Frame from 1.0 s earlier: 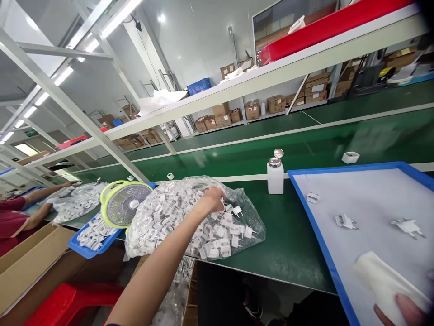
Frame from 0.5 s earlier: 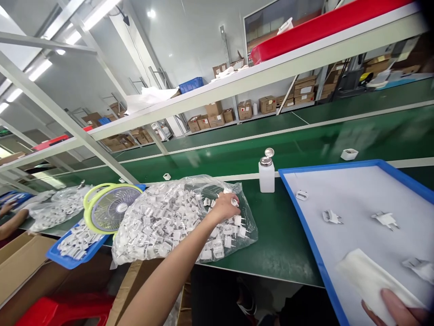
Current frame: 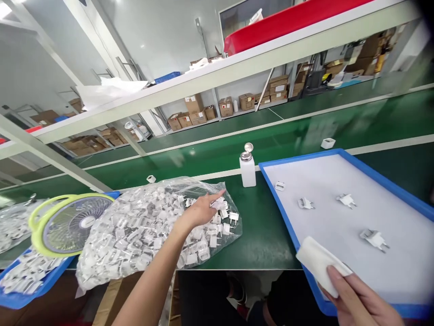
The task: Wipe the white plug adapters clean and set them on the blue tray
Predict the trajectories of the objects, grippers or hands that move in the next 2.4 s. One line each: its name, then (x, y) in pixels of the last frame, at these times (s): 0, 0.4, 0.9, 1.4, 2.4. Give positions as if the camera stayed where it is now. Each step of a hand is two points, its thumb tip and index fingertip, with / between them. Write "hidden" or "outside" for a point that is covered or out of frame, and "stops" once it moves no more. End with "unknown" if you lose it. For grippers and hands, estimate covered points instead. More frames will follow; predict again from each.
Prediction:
white wiping cloth: (320, 263) (294, 243) (305, 249) (286, 242) (281, 254)
white plug adapter: (217, 205) (234, 220) (261, 242) (258, 231) (256, 241)
left hand: (213, 211)/(224, 196) (254, 223)/(262, 220) (260, 245)/(259, 231) (261, 236)/(255, 220) (250, 244)/(256, 233)
right hand: (320, 277)/(322, 267) (302, 250)/(295, 248) (308, 254)/(307, 272) (292, 245)/(289, 263) (286, 263)/(276, 264)

